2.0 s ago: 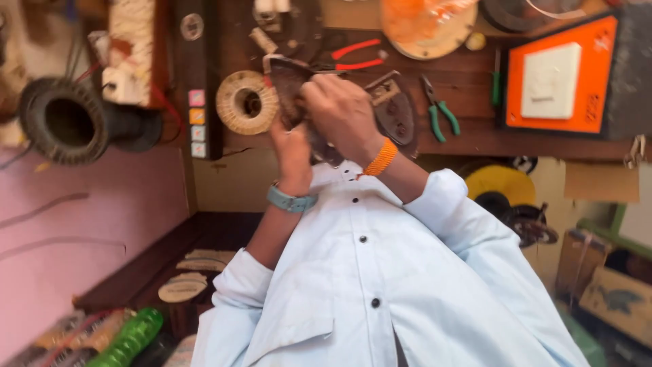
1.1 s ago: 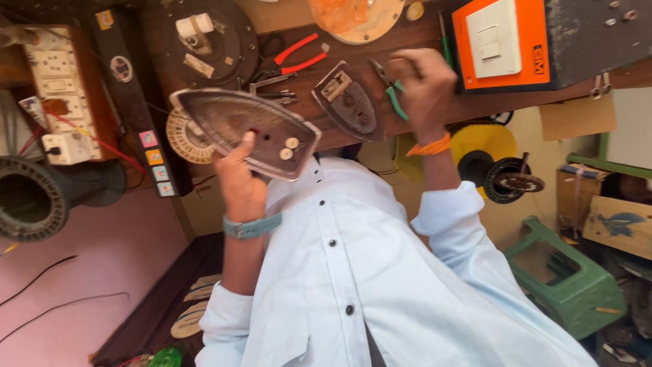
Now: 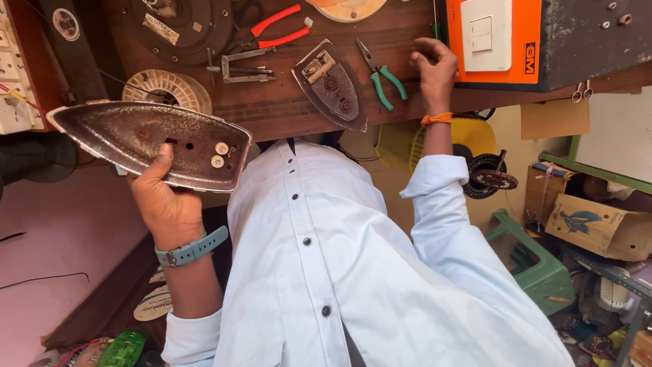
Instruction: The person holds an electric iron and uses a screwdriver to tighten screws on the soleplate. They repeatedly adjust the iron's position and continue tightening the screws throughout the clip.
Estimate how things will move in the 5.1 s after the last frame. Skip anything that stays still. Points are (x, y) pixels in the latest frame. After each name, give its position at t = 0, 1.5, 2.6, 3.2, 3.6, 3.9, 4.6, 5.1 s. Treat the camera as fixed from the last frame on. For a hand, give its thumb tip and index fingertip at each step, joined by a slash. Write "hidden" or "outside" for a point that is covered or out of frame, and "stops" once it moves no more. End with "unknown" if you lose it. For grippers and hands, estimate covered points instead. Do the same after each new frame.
electric iron body with red handle: (158, 143) (256, 70) (257, 65) (256, 66) (255, 63) (259, 63) (250, 75) (250, 67)
left hand: (167, 147)/(145, 127) (252, 78)/(253, 69) (261, 79)/(258, 64) (258, 82)/(252, 67) (260, 81)/(253, 63) (262, 80)/(252, 61) (256, 84)/(251, 74) (260, 79)/(252, 69)
right hand: (413, 47)/(414, 36) (247, 64)/(237, 41) (233, 70)/(216, 52) (238, 75)/(229, 66) (247, 71)/(240, 61) (246, 71)/(242, 61) (246, 82)/(237, 71) (241, 68)/(242, 64)

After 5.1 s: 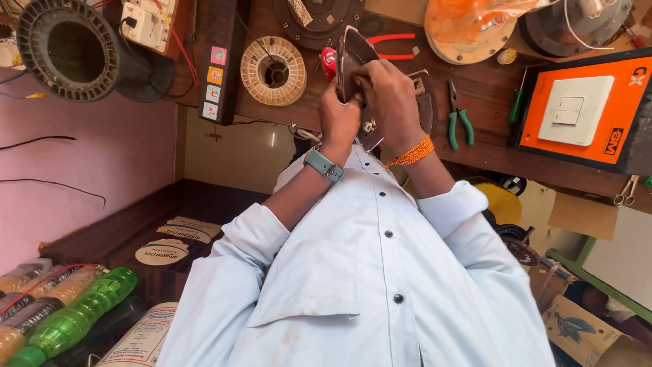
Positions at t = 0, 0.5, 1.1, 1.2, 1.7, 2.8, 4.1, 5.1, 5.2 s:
electric iron body with red handle: (357, 82) (359, 83) (362, 80) (362, 82) (352, 90) (358, 87) (352, 86) (369, 78) (370, 80)
left hand: (361, 94)/(357, 85) (362, 95)/(359, 81) (359, 95)/(355, 72) (359, 97)/(354, 72) (353, 99)/(352, 81) (353, 98)/(356, 81) (354, 99)/(356, 84) (366, 91)/(361, 68) (367, 92)/(362, 71)
right hand: (360, 79)/(363, 76) (361, 82)/(366, 79) (369, 87)/(366, 68) (364, 90)/(366, 78) (365, 96)/(366, 81) (372, 88)/(379, 86) (362, 80)/(372, 83) (373, 75)/(373, 63) (374, 79)/(373, 67)

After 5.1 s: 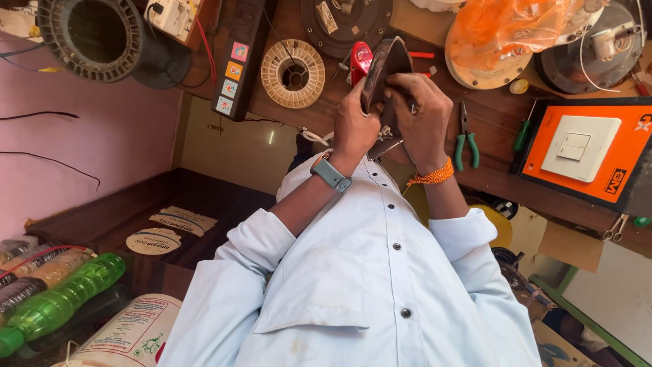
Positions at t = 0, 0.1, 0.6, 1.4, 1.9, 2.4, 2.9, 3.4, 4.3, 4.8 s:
electric iron body with red handle: (383, 92) (384, 93) (389, 87) (367, 94) (323, 90) (327, 89) (339, 89) (352, 87) (366, 74) (376, 72)
green-handled screwdriver: (523, 131) (523, 131) (523, 131) (523, 131) (523, 131) (518, 130) (522, 135) (460, 158) (427, 133) (421, 138)
left hand: (379, 103)/(377, 80) (380, 105)/(377, 83) (382, 107)/(381, 86) (362, 100)/(346, 74) (316, 95)/(312, 80) (318, 95)/(317, 83) (328, 96)/(328, 80) (341, 91)/(339, 75) (351, 71)/(358, 60) (362, 70)/(369, 59)
right hand: (391, 90)/(393, 78) (391, 94)/(392, 82) (394, 91)/(400, 79) (463, 103)/(460, 101) (508, 144)/(532, 128) (508, 141)/(526, 131) (539, 151)/(530, 143) (483, 120)/(477, 124) (404, 131)/(401, 101) (399, 133)/(401, 107)

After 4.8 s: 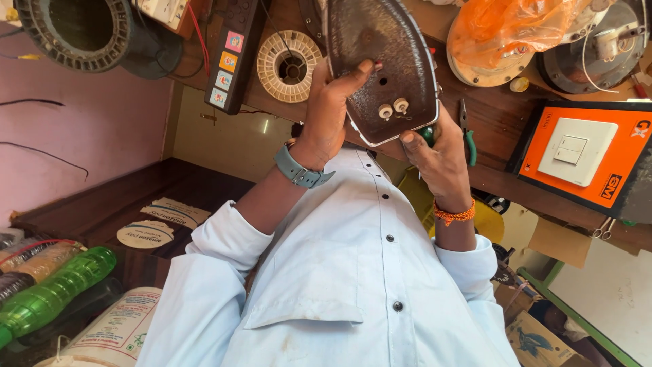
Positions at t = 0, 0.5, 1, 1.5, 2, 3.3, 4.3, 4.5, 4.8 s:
electric iron body with red handle: (379, 66) (370, 57) (361, 36) (394, 57) (396, 57) (403, 80) (390, 73) (393, 78) (420, 84)
green-handled screwdriver: (425, 138) (418, 131) (485, 157) (483, 72) (461, 70) (436, 71) (475, 152) (455, 146) (480, 134)
left hand: (365, 64)/(372, 53) (355, 50)/(366, 39) (345, 34)/(347, 21) (383, 59)/(390, 49) (389, 61)/(398, 52) (396, 84)/(401, 76) (376, 76)/(375, 58) (377, 80)/(380, 61) (396, 110)/(415, 92)
right hand: (402, 131)/(403, 103) (405, 123)/(403, 97) (498, 141)/(526, 120) (455, 65)/(523, 39) (439, 51)/(480, 51) (403, 65)/(429, 45) (476, 134)/(454, 109) (446, 147)/(447, 100) (470, 105)/(454, 96)

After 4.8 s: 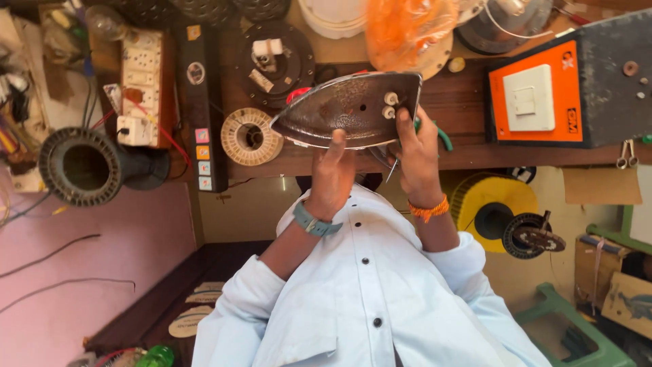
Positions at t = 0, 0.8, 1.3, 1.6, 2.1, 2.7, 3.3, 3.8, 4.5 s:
electric iron body with red handle: (351, 109) (291, 172) (270, 194) (272, 174) (300, 155) (340, 148) (328, 147) (336, 146) (338, 146)
green-handled screwdriver: (413, 131) (346, 136) (483, 123) (471, 111) (490, 125) (348, 106) (338, 114) (368, 108) (367, 116)
left hand: (337, 140)/(349, 118) (272, 165)/(286, 123) (240, 187)/(270, 164) (230, 157)/(266, 134) (262, 154)/(293, 144) (315, 141)/(300, 109) (309, 138)/(284, 98) (328, 137)/(301, 100) (334, 137)/(303, 100)
right hand: (403, 108)/(390, 104) (337, 133)/(328, 129) (477, 109)/(479, 107) (469, 99)/(474, 101) (471, 106)/(472, 101) (321, 106)/(317, 94) (315, 108)/(312, 99) (338, 97)/(339, 92) (336, 107)/(337, 102)

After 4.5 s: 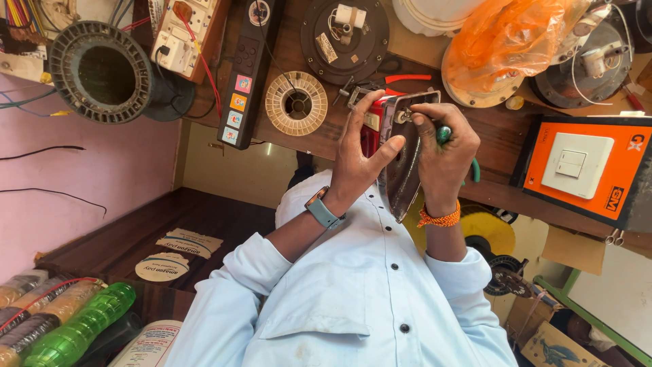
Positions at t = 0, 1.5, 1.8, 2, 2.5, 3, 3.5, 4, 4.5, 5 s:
electric iron body with red handle: (397, 151) (374, 141) (365, 140) (358, 134) (357, 135) (372, 137) (377, 142) stops
green-handled screwdriver: (441, 133) (446, 157) (415, 150) (412, 139) (401, 137) (410, 130) (411, 140) stops
left hand: (399, 142)/(377, 91) (372, 120)/(378, 92) (366, 114)/(372, 95) (350, 103)/(349, 88) (360, 119)/(357, 104) (384, 122)/(387, 113) (389, 123)/(393, 121) (389, 126)/(392, 120) (390, 131)/(392, 121) (395, 129)/(392, 123)
right hand: (413, 112)/(416, 107) (429, 138)/(431, 141) (402, 137)/(400, 138) (395, 124)/(394, 124) (386, 124)/(388, 123) (396, 120)/(398, 115) (401, 124)/(403, 123) (400, 126)/(402, 125) (399, 125)/(403, 125) (403, 124)/(404, 119)

